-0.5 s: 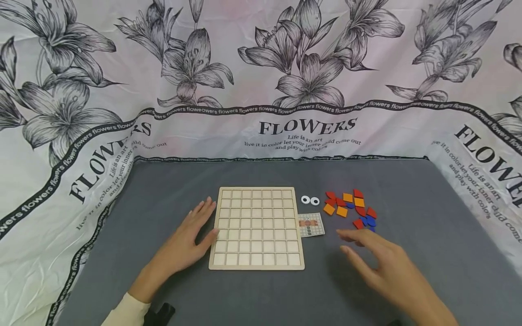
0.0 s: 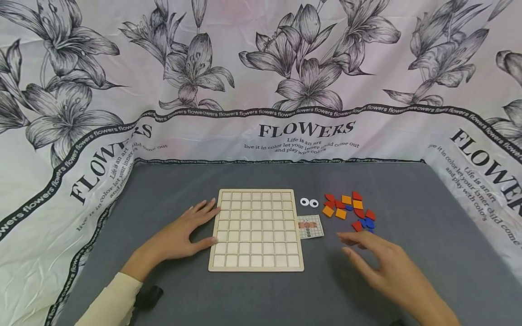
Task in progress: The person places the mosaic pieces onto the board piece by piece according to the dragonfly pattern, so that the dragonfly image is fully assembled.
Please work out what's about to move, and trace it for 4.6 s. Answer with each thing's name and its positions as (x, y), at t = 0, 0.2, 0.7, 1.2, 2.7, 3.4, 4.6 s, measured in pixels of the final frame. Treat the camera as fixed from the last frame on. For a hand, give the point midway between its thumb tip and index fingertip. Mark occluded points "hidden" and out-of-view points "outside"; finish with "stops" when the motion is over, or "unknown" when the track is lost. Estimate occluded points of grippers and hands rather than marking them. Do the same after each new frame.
white googly eye piece: (304, 202) (304, 202) (304, 202) (304, 202) (305, 202) (283, 200) (244, 201)
right hand: (344, 244) (344, 243) (345, 230) (325, 204) (309, 203) (288, 200) (250, 201)

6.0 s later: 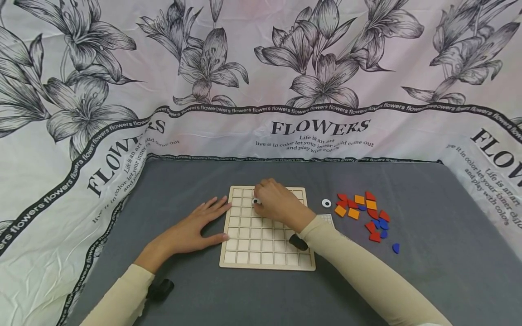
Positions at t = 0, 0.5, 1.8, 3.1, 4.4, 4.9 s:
white googly eye piece: (326, 203) (326, 203) (327, 203) (326, 202) (317, 198) (303, 195)
right hand: (260, 201) (260, 203) (330, 196) (330, 203) (320, 199) (307, 198)

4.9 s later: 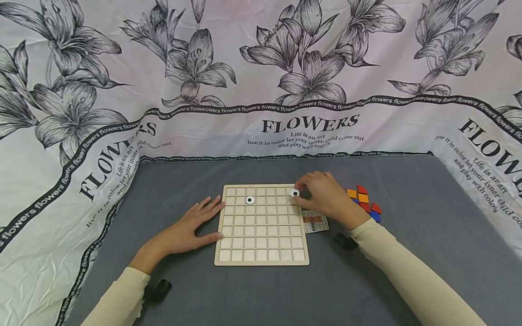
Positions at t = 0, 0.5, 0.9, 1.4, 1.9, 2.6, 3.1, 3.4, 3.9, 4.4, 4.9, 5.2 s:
white googly eye piece: (294, 192) (277, 192) (263, 198) stops
right hand: (299, 194) (282, 195) (268, 199) (264, 202) (262, 200) (264, 200) (268, 192) (290, 181) (316, 183) (343, 181) (363, 190) (371, 192)

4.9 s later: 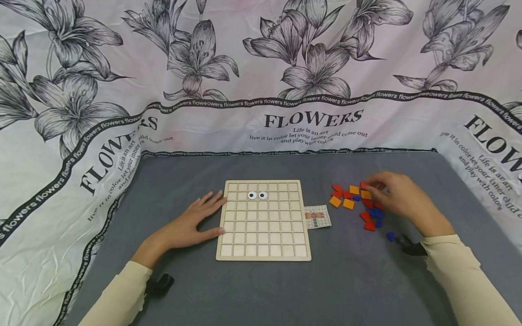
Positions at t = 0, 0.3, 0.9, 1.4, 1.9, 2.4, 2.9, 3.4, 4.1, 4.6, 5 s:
red quarter-circle tile: (365, 186) (365, 186) (363, 186) (362, 186) (365, 185) (362, 183) (308, 180) (270, 188) (252, 202) (250, 206) (249, 206)
right hand: (366, 187) (374, 189) (364, 187) (364, 188) (366, 188) (361, 184) (312, 183) (275, 191) (257, 201) stops

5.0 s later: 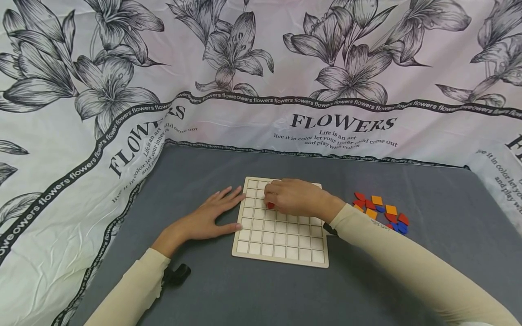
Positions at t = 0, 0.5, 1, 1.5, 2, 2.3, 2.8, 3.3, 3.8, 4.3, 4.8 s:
right hand: (275, 204) (275, 205) (274, 206) (277, 206) (328, 185) (354, 187) (372, 199) (371, 206) stops

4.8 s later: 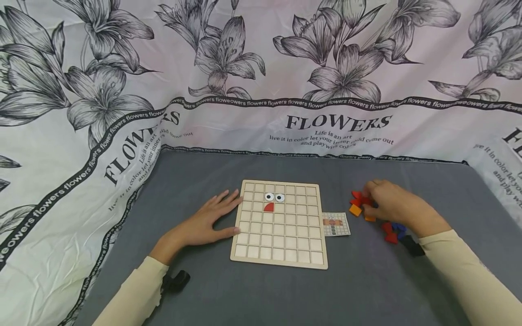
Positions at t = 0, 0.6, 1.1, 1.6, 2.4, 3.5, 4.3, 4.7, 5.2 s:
red quarter-circle tile: (367, 201) (366, 201) (365, 200) (342, 195) (294, 197) (278, 207) stops
right hand: (367, 203) (366, 202) (367, 203) (345, 197) (298, 200) (283, 208) (280, 212) (280, 211) (306, 193)

